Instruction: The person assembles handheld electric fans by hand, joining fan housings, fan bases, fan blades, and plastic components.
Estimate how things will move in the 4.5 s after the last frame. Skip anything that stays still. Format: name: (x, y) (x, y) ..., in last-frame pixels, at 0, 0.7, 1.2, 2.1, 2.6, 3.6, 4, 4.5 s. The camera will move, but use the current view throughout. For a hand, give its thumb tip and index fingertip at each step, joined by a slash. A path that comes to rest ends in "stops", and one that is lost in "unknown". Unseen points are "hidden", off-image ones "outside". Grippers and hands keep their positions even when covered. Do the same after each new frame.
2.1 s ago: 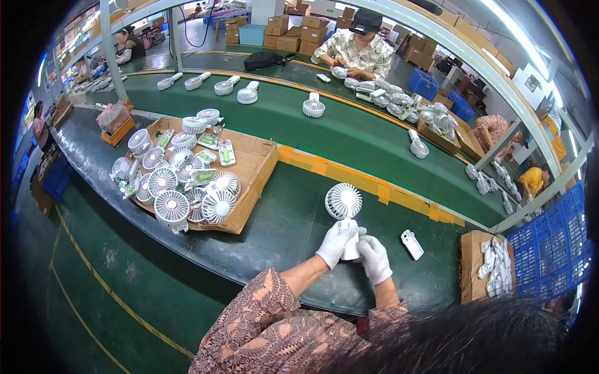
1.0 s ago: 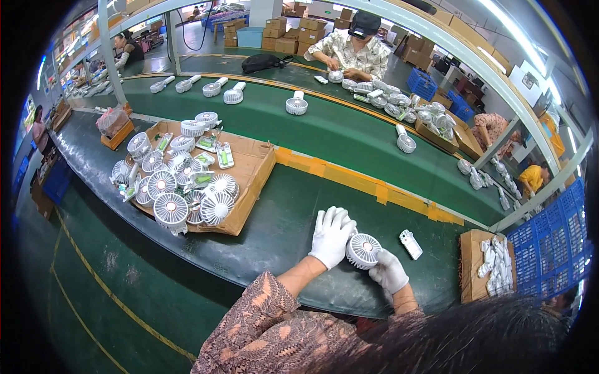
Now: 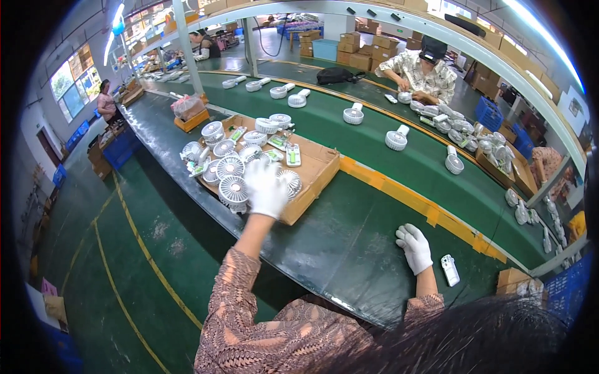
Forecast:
white handheld fan with green battery: (194, 156) (193, 158) (189, 151) (428, 247) (408, 236) (388, 227) (393, 231) (395, 238)
left hand: (282, 178)/(278, 167) (195, 166)/(187, 176) (184, 138)/(184, 139) (408, 271)/(420, 261) (391, 234)/(390, 229) (384, 226)/(393, 239) (391, 236)/(395, 242) (393, 251)/(398, 251)
right hand: (407, 234)/(405, 224) (407, 241)/(405, 231) (405, 238)/(403, 231) (452, 239)/(438, 226) (425, 248)/(422, 227) (401, 251)/(412, 234) (394, 259)/(392, 251) (400, 253)/(405, 242)

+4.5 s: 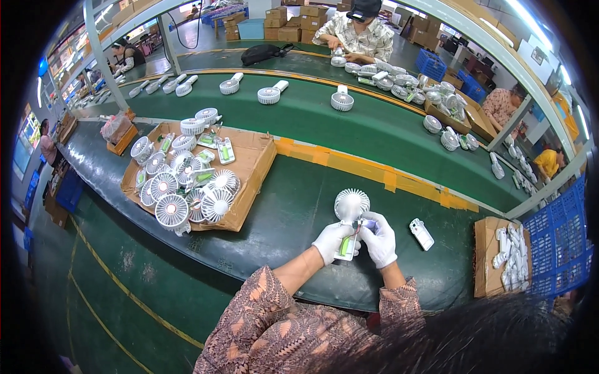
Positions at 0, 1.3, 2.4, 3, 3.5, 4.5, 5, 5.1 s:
white plastic handle cover: (422, 234) (422, 234) (361, 226) (364, 225) (349, 231) (367, 221) stops
left hand: (353, 229)/(358, 227) (356, 225)/(360, 229) (354, 219)/(357, 219) (353, 218)/(356, 216) (339, 206)/(356, 211) (353, 219)/(355, 216) stops
right hand: (361, 229)/(363, 216) (386, 233)/(394, 215) (366, 237)/(365, 223) (362, 241)/(374, 222) (350, 246)/(364, 227) (365, 232)/(382, 219) stops

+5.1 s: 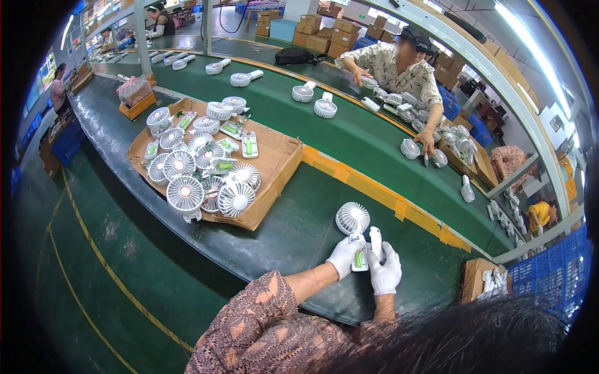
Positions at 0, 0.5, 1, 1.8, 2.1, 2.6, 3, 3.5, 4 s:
white handheld fan with green battery: (354, 230) (355, 230) (356, 229) (356, 230) (354, 229) (353, 230) (361, 224) (359, 147) (350, 135)
white plastic handle cover: (376, 243) (374, 243) (373, 244) (373, 244) (373, 244) (372, 243) (381, 246) (387, 251) (380, 252)
left hand: (363, 240)/(365, 237) (362, 240)/(365, 236) (363, 241)/(366, 237) (363, 241)/(365, 237) (362, 240)/(364, 236) (362, 241)/(365, 236) (354, 226)/(360, 232) (338, 145)/(346, 154) (307, 149)/(298, 144)

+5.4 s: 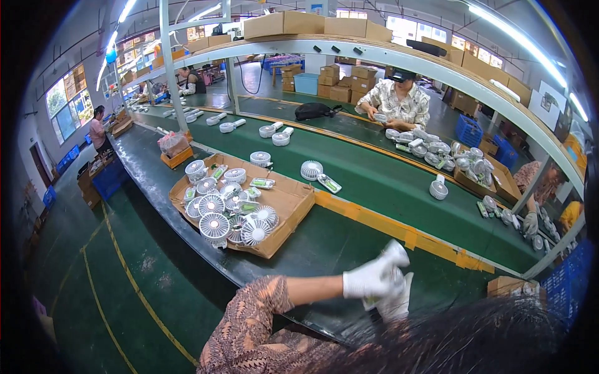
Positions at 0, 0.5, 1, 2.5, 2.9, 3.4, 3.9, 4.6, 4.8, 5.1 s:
white handheld fan: (389, 266) (401, 266) (406, 267) (381, 260) (380, 264) (377, 266) (383, 271) (376, 264) stops
left hand: (396, 291)/(406, 264) (368, 315)/(371, 304) (365, 270)/(368, 272) (378, 271)/(376, 275) (379, 272)/(381, 278) (376, 267)/(378, 279) (384, 277)/(387, 285) (381, 267)/(388, 273) (376, 265)/(384, 275) (377, 266)/(385, 276)
right hand: (414, 274)/(387, 267) (431, 267)/(405, 252) (424, 268)/(414, 252) (380, 279)/(386, 272) (386, 278)/(387, 275) (385, 286)/(378, 275) (383, 292)/(382, 281) (384, 284)/(383, 275) stops

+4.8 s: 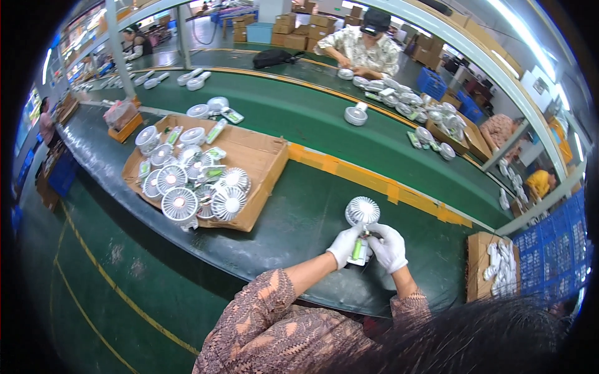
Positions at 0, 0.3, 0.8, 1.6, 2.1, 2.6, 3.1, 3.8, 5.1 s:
white handheld fan: (361, 224) (365, 226) (372, 228) (355, 220) (351, 219) (348, 219) (346, 219) (344, 216) (381, 217)
white plastic handle cover: hidden hidden hidden (381, 237) (370, 230) (370, 233) (359, 235) (357, 237) (361, 240)
left hand: (361, 223)/(370, 233) (362, 223)/(370, 234) (355, 216)/(373, 231) (353, 219)/(362, 226) (353, 222)/(358, 222) (356, 223)/(360, 223) (341, 211)/(362, 218) (359, 223)/(361, 222) (369, 236)/(369, 225)
right hand: (370, 238)/(369, 229) (372, 238)/(369, 232) (366, 240)/(362, 234) (377, 241)/(387, 226) (366, 242)/(369, 232) (366, 250)/(379, 234) (359, 249)/(368, 235) (354, 250)/(361, 235) (367, 243)/(361, 241)

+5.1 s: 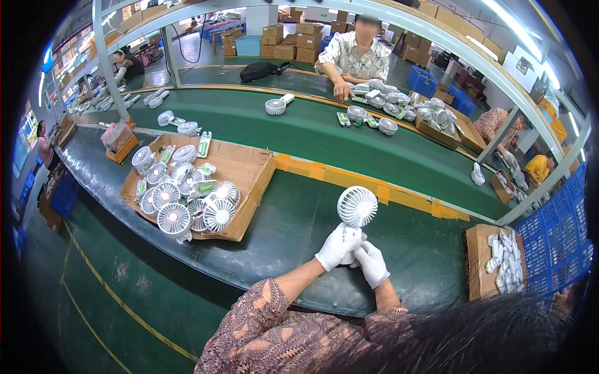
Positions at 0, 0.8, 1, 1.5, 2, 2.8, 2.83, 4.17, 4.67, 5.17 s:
white handheld fan: (355, 219) (380, 128) stops
white handheld fan with green battery: (188, 129) (188, 129) (188, 129) (188, 129) (191, 129) (197, 130) (201, 129) (393, 216) (332, 248) (382, 229)
left hand: (359, 238)/(358, 228) (353, 241)/(355, 223) (345, 238)/(347, 223) (268, 157)/(265, 157) (207, 153)/(204, 143) (213, 147)/(205, 137) (215, 143)/(206, 137) (363, 227)/(369, 229) (344, 211)/(348, 215) (367, 238)/(368, 229)
right hand: (357, 246)/(352, 245) (416, 187)/(416, 183) (401, 190)/(404, 185) (399, 199)/(399, 194) (375, 226)/(375, 219) (366, 228)/(367, 222) (366, 227)/(367, 222) (405, 221)/(398, 206) (333, 277)/(336, 255) (383, 235)/(389, 217)

